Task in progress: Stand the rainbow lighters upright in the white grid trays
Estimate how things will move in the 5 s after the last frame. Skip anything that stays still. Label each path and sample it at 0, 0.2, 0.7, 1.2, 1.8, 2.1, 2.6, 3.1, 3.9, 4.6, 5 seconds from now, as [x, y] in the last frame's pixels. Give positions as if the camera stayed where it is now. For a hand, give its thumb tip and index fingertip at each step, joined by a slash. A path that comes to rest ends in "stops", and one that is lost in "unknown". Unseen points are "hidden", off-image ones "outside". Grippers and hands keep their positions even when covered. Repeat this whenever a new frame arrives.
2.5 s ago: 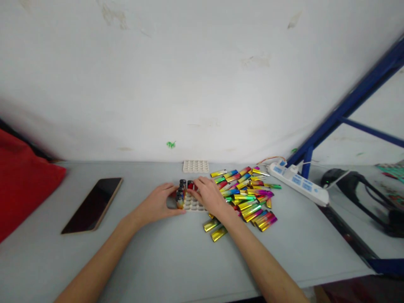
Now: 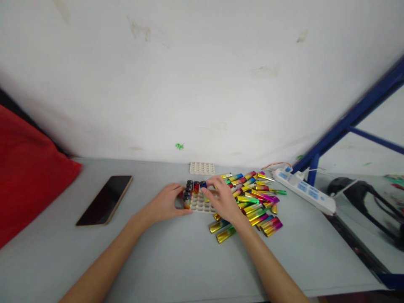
green and gold lighter: hidden hidden hidden hidden [237, 171] [220, 183] [219, 187] [205, 195] [195, 193] stops
blue and gold lighter: hidden hidden hidden hidden hidden hidden hidden hidden hidden [237, 173] [221, 181]
right hand: [201, 186]/[202, 188] [199, 186]/[200, 186] [195, 195]/[200, 198] [248, 198]/[245, 195] [231, 167]/[230, 171] [215, 171]/[215, 181] [209, 185]/[214, 193] [198, 189]/[205, 199] [229, 180]/[227, 180] [237, 170]/[233, 176] [218, 174]/[219, 185]

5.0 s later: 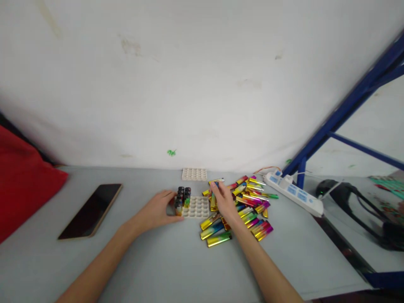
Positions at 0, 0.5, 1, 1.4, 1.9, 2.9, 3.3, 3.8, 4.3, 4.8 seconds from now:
blue and gold lighter: [213, 187] [207, 200] [203, 200] [193, 204] [188, 206] stops
silver and gold lighter: [218, 181] [218, 181] [218, 181] [218, 181] [218, 181] [215, 180] [223, 179] [206, 193] [203, 195] [205, 198]
right hand: [209, 180]/[211, 191] [205, 184]/[208, 207] [200, 191]/[195, 200] [190, 201]/[195, 209] [182, 207]/[188, 207] [220, 180]/[216, 180] [222, 170]/[223, 175] [197, 189]/[207, 203] [194, 195]/[204, 204] [197, 195]/[203, 205]

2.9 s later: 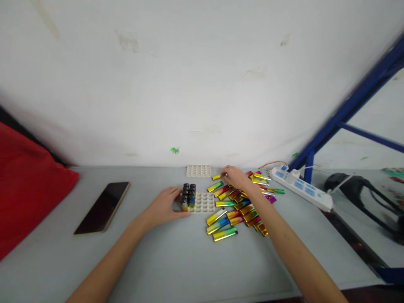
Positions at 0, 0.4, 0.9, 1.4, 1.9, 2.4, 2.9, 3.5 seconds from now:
silver and gold lighter: [219, 177] [227, 175] [210, 190] [207, 192] [209, 194] [195, 204] [190, 204] [188, 205]
right hand: [224, 177]/[220, 177] [225, 167]/[226, 172] [201, 186]/[211, 200] [198, 191]/[208, 200] [201, 191]/[207, 201] [192, 204]/[198, 211] [184, 210]/[191, 207] [227, 186]/[219, 181]

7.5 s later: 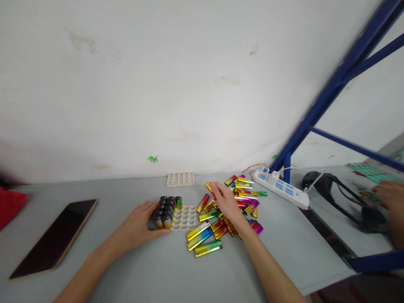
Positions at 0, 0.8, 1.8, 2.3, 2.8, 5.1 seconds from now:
red and gold lighter: [211, 188] [207, 193] [190, 203] [180, 207] stops
right hand: [208, 182]/[207, 194] [198, 187]/[205, 202] [187, 200]/[189, 206] [175, 210]/[180, 210] [201, 198]/[201, 195] [186, 203]/[194, 213]

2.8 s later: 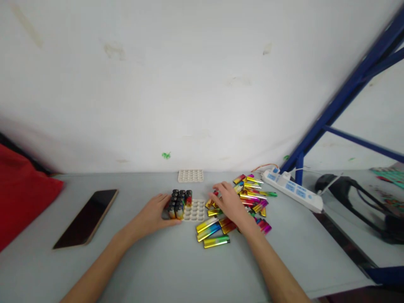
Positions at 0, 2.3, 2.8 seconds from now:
metallic gold lighter: hidden [201, 203] [189, 204]
right hand: [210, 194]/[210, 191] [196, 197]/[204, 207] [187, 209]/[191, 207]

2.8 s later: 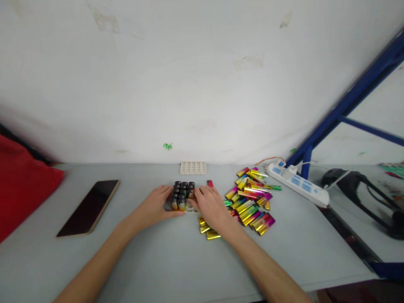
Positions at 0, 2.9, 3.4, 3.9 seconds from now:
right hand: [189, 200]/[193, 198] [192, 201]/[196, 206] [198, 195]/[202, 195] [240, 191]/[235, 186]

